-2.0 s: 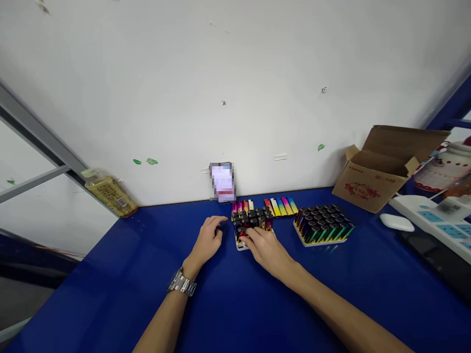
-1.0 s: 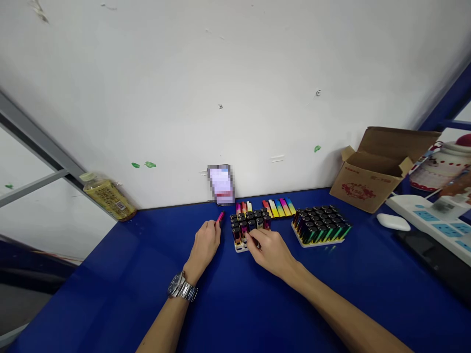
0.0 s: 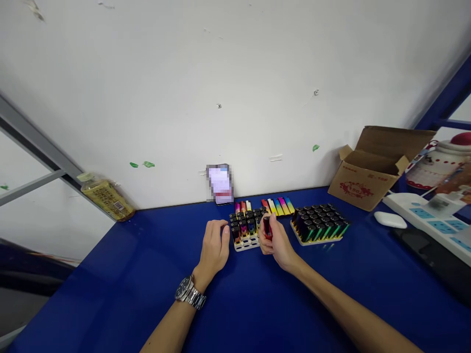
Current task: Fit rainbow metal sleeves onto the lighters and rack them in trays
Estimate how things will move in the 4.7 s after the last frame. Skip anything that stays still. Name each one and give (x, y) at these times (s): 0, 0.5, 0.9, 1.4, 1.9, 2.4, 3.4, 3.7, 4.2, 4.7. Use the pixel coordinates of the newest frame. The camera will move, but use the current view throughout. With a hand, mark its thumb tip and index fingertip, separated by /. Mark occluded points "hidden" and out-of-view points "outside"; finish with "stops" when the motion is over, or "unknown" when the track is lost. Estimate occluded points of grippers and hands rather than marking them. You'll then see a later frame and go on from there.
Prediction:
pink gradient lighter: (267, 227) (271, 232) (271, 232) (270, 232) (263, 229) (249, 239) (243, 231) stops
magenta-yellow gradient lighter: (238, 208) (238, 208) (238, 208) (238, 208) (238, 208) (238, 208) (238, 208) (238, 208) (238, 208) (227, 218)
left hand: (225, 228)/(229, 225) (227, 226)/(231, 225) (227, 225)/(232, 226) (228, 226)/(232, 226) (228, 225)/(232, 227) (228, 226)/(232, 227) (227, 224)/(232, 227) (227, 224)/(232, 227) (224, 220)/(234, 216) (226, 221)/(223, 222)
right hand: (267, 212)/(262, 230) (267, 216)/(268, 237) (268, 222)/(268, 236) (268, 224)/(268, 236) (262, 215)/(260, 233) (245, 240)/(242, 237) (246, 232)/(252, 238) (247, 234)/(253, 242) (253, 237)/(258, 244) (253, 237)/(257, 245)

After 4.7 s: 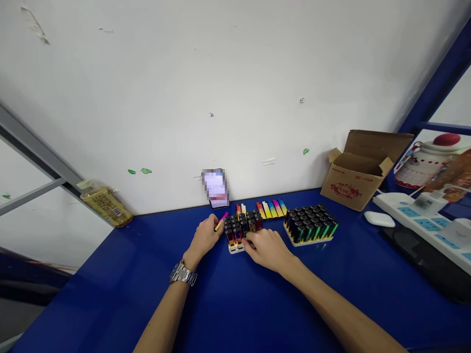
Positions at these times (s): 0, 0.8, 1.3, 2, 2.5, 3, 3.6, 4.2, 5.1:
magenta-yellow gradient lighter: (222, 222) (255, 224) (262, 231) (264, 231) (264, 232) (262, 232) (246, 231) (246, 234) hidden
left hand: (221, 224)/(219, 226) (241, 238)/(244, 239) (217, 221)/(222, 225) (221, 223)/(224, 229) (222, 223)/(224, 231) (221, 223)/(225, 231) (222, 223)/(225, 231) (221, 223)/(225, 231) (229, 219)/(237, 217)
right hand: (246, 239)/(251, 247) (256, 222)/(252, 224) (260, 217)/(262, 242) (264, 223)/(265, 242) (264, 223)/(264, 241) (261, 218)/(261, 241) (245, 234)/(241, 232) (247, 230)/(248, 240) (246, 229)/(254, 244)

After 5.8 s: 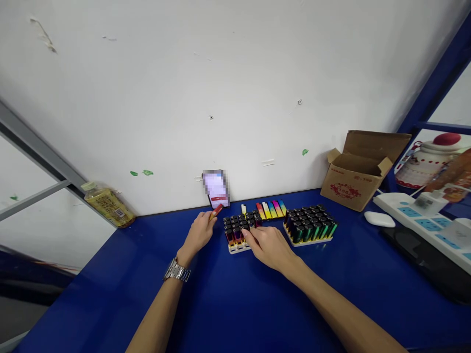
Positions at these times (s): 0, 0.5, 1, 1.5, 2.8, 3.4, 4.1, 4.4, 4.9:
white slotted lighter tray: (244, 232) (244, 232) (244, 232) (244, 232) (244, 232) (244, 232) (244, 232) (244, 232) (229, 232)
red-orange gradient lighter: (217, 211) (255, 225) (267, 228) (268, 227) (265, 230) (254, 226) (258, 231) hidden hidden
left hand: (215, 215)/(216, 214) (251, 240)/(250, 236) (219, 222)/(220, 236) (222, 224)/(222, 237) (223, 224)/(223, 237) (222, 224)/(223, 237) (222, 223)/(223, 236) (219, 221)/(222, 235) (202, 217)/(211, 226)
right hand: (244, 231)/(253, 247) (256, 218)/(249, 219) (266, 211)/(268, 237) (268, 215)/(269, 236) (264, 216)/(265, 238) (251, 229)/(249, 226) (249, 232)/(261, 242) (261, 217)/(263, 233) (250, 220)/(247, 230)

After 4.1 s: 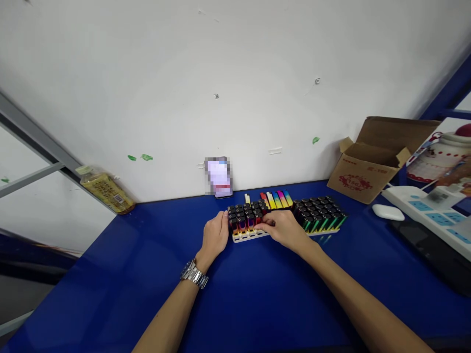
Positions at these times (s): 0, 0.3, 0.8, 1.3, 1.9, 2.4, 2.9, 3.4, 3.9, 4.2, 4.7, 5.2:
white slotted lighter tray: (248, 222) (248, 222) (233, 221) stops
white-yellow gradient lighter: (247, 198) (247, 198) (247, 198) (255, 204) (258, 206) (261, 207) (270, 211) (270, 210) (270, 211) (270, 211) (263, 211) (251, 218)
left hand: (227, 212)/(227, 225) (224, 210)/(226, 224) (205, 205)/(214, 215) (205, 206)/(214, 216) (205, 206)/(213, 218) stops
right hand: (255, 222)/(267, 232) (267, 207)/(269, 223) (255, 209)/(251, 219) (253, 209)/(258, 213) (258, 211)/(256, 206) (262, 212)/(260, 211) (269, 198)/(269, 216) (269, 200)/(270, 216) (269, 201)/(268, 218) (269, 201)/(269, 217) (264, 199)/(261, 214) (251, 217)/(250, 216)

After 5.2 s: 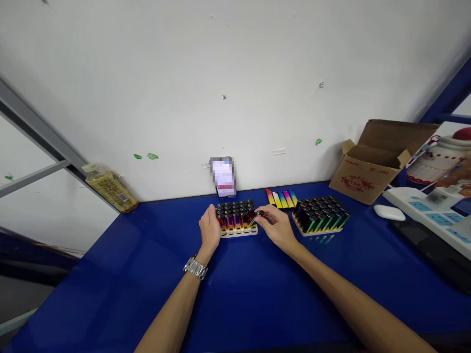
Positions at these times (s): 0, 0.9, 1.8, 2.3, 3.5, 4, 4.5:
white slotted lighter tray: (237, 219) (237, 219) (239, 216) (244, 206) stops
white-yellow gradient lighter: (256, 217) (253, 219) (254, 215) (259, 202) stops
red-orange gradient lighter: (270, 197) (269, 196) (265, 208) hidden (267, 217) (264, 218) (246, 217)
left hand: (212, 204)/(218, 218) (213, 204)/(219, 216) (234, 232)/(226, 213) (239, 220)/(227, 213) (238, 222)/(229, 224) (245, 222)/(241, 225) (245, 219)/(244, 216)
right hand: (256, 216)/(255, 214) (267, 204)/(266, 199) (265, 211)/(263, 210) unknown

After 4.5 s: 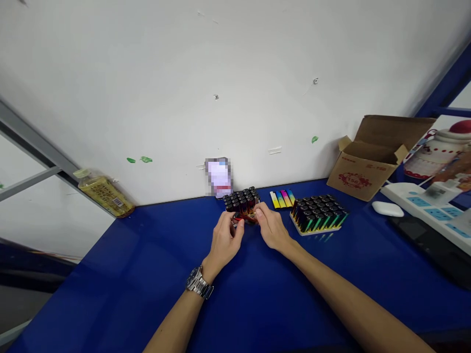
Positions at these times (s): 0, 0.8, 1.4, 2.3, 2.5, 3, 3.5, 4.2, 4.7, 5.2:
red-orange gradient lighter: (242, 219) (229, 215) (231, 213) (231, 213) (231, 213) (231, 213) hidden hidden hidden hidden
white-yellow gradient lighter: (274, 199) (267, 207) (267, 207) (272, 209) (272, 209) (262, 208) (246, 215) (240, 214) stops
left hand: (241, 221)/(241, 218) (228, 216)/(228, 212) (231, 218)/(228, 222) (229, 216)/(228, 222) (229, 216)/(228, 222) (227, 215)/(227, 222) (226, 215)/(227, 223) (226, 214)/(226, 224) (220, 209)/(222, 214) (214, 186)/(211, 180)
right hand: (259, 208)/(252, 213) (267, 210)/(267, 210) (265, 200)/(273, 213) (272, 203)/(275, 213) (272, 201)/(276, 212) (258, 207)/(258, 210) (251, 213)/(243, 212) (246, 214)/(240, 205) (247, 217)/(235, 207) (273, 209)/(265, 197)

